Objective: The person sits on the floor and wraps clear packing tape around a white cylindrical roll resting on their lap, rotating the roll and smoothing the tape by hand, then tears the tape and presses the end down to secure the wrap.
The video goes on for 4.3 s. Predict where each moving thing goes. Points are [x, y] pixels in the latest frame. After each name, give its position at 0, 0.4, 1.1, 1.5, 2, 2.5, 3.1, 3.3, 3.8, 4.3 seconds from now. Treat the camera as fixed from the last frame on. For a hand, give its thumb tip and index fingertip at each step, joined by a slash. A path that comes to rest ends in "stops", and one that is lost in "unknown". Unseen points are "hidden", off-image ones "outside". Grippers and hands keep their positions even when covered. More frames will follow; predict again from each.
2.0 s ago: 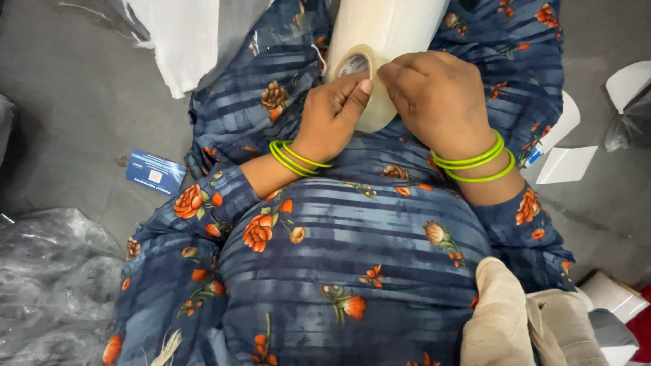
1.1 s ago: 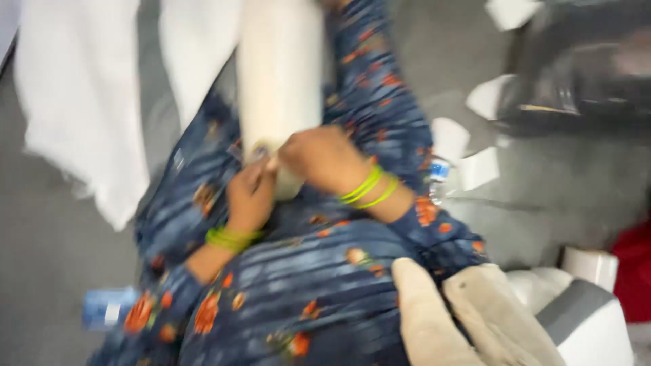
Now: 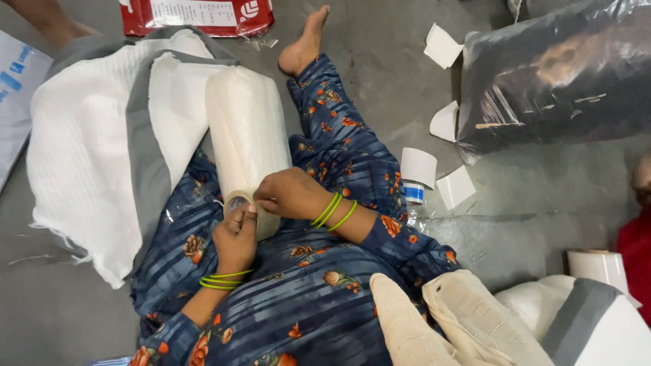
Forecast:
clear packing tape roll: [248, 212] [247, 214] [238, 222] [239, 222] [238, 223] [237, 224] [237, 223] [233, 220] [226, 213] [227, 211]
left hand: [252, 207]/[254, 206] [252, 207]/[254, 207] [245, 217]/[248, 212] [245, 216]/[248, 211] [246, 217]/[248, 211] [246, 218]/[248, 211] [245, 217]/[246, 211] [243, 215]/[244, 210] [246, 216]/[244, 205] [251, 220]/[247, 211]
right hand: [262, 203]/[259, 201] [259, 204]/[258, 202] [248, 212]/[247, 205] [253, 207]/[248, 203] [251, 211]/[248, 207] [253, 210]/[249, 204] [255, 208]/[250, 203] [255, 212]/[251, 206] stops

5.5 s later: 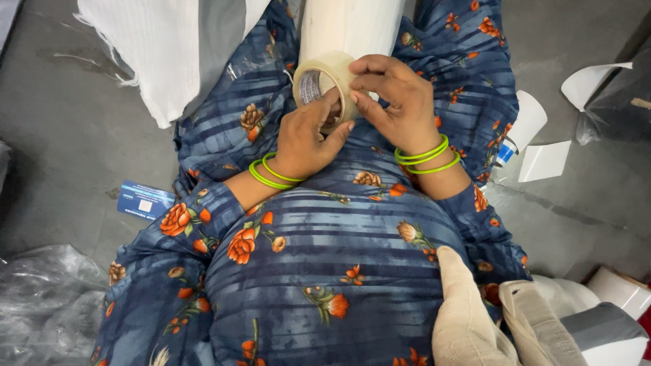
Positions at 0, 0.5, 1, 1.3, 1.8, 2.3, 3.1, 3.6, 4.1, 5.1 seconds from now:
right hand: [353, 95]/[357, 83] [352, 94]/[354, 83] [361, 85]/[360, 77] [357, 97]/[356, 81] stops

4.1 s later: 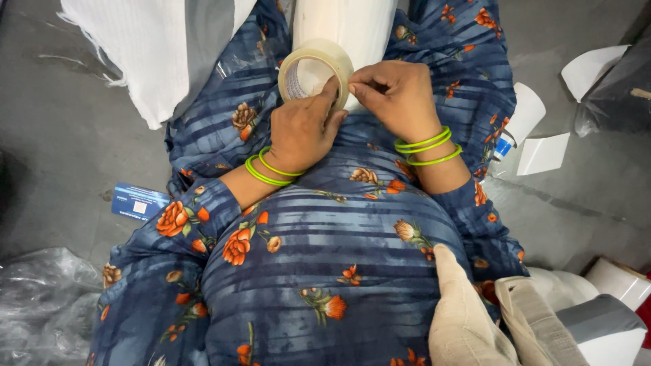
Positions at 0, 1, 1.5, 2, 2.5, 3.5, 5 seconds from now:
clear packing tape roll: [316, 76] [316, 78] [316, 78] [314, 74] [315, 75] [328, 70] [342, 78]
left hand: [344, 117]/[338, 77] [343, 118]/[336, 81] [343, 117]/[337, 79] [337, 112]/[334, 73] [337, 113]/[331, 74] [350, 105]/[349, 67] [321, 106]/[330, 73]
right hand: [355, 85]/[357, 78] [352, 87]/[351, 81] [351, 91]/[354, 84] [352, 79]/[357, 76] [359, 74]/[360, 71] [363, 74]/[366, 71] [356, 106]/[345, 85]

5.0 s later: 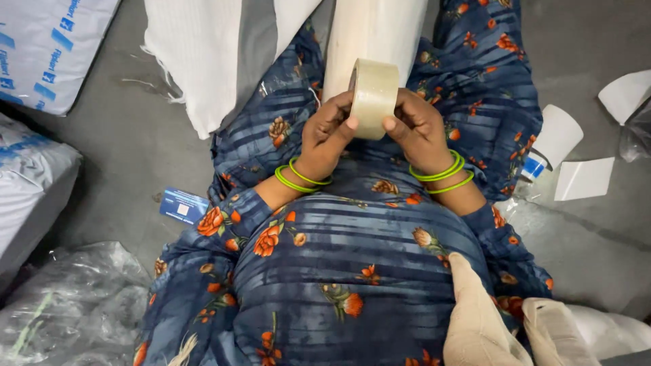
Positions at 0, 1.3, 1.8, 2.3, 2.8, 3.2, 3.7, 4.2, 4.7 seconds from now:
clear packing tape roll: [373, 99] [384, 147] [384, 151] [382, 137] [380, 138] [384, 136] [381, 136] [378, 153] [375, 151]
left hand: [354, 123]/[362, 95] [371, 141]/[378, 131] [373, 147]/[378, 147] [374, 141]/[380, 133] [371, 141]/[370, 135] [373, 140]/[375, 132] [378, 141]/[386, 131] [354, 156]/[363, 145] [343, 149]/[360, 144]
right hand: [386, 122]/[376, 105] [375, 130]/[367, 123] [372, 127]/[368, 133] [371, 108]/[363, 112] [369, 112]/[361, 115] [372, 109]/[365, 115] [364, 109]/[359, 111] [374, 137]/[366, 138] [372, 136]/[367, 144]

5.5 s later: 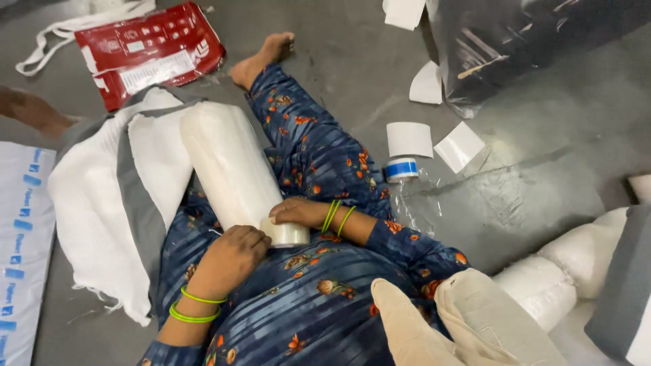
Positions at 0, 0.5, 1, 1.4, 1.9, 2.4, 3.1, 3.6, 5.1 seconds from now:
clear packing tape roll: [286, 233] [287, 234] [290, 236] [288, 236] [287, 235] [278, 246] [285, 234] [289, 237] [278, 252]
left hand: [260, 253]/[265, 242] [262, 253]/[265, 241] [269, 255]/[270, 244] [266, 250]/[265, 243] [265, 247]/[263, 232] [259, 266]/[261, 253] [263, 254]/[263, 245] [268, 252]/[272, 233] [264, 265]/[265, 256]
right hand: [274, 222]/[272, 227] [274, 221]/[270, 227] [277, 220]/[272, 229] [279, 230]/[272, 228] [288, 231]/[277, 230] [280, 239]/[271, 243] [278, 229]/[269, 228] [279, 231]/[277, 231] [274, 246]/[267, 250]

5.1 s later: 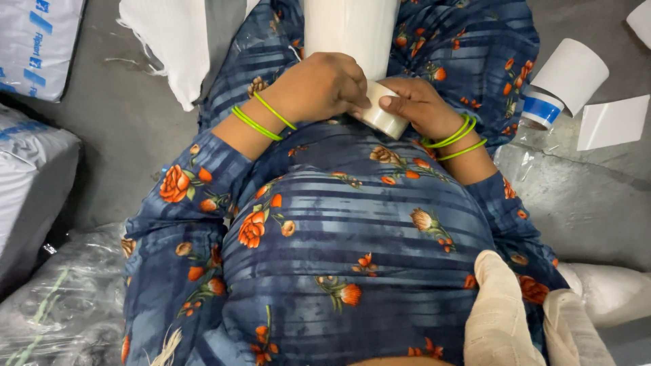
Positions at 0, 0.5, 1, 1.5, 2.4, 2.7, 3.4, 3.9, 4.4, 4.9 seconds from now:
clear packing tape roll: [381, 110] [385, 109] [387, 118] [389, 117] [390, 86] [402, 86] [386, 57] [354, 81] [345, 89] [335, 92]
left hand: [358, 114]/[366, 105] [358, 109]/[366, 101] [368, 114]/[374, 100] [369, 110]/[373, 97] [373, 103]/[389, 79] [395, 92]/[405, 76] [393, 88]/[395, 75] [377, 74]/[383, 82] [373, 86]/[379, 95] [347, 68]/[372, 70]
right hand: [383, 100]/[366, 99] [386, 97]/[370, 95] [388, 102]/[370, 100] [397, 102]/[374, 97] [397, 98]/[395, 94] [406, 93]/[413, 93] [419, 80]/[428, 76] [389, 89]/[398, 78] [380, 96]/[387, 89] [382, 85]/[371, 89]

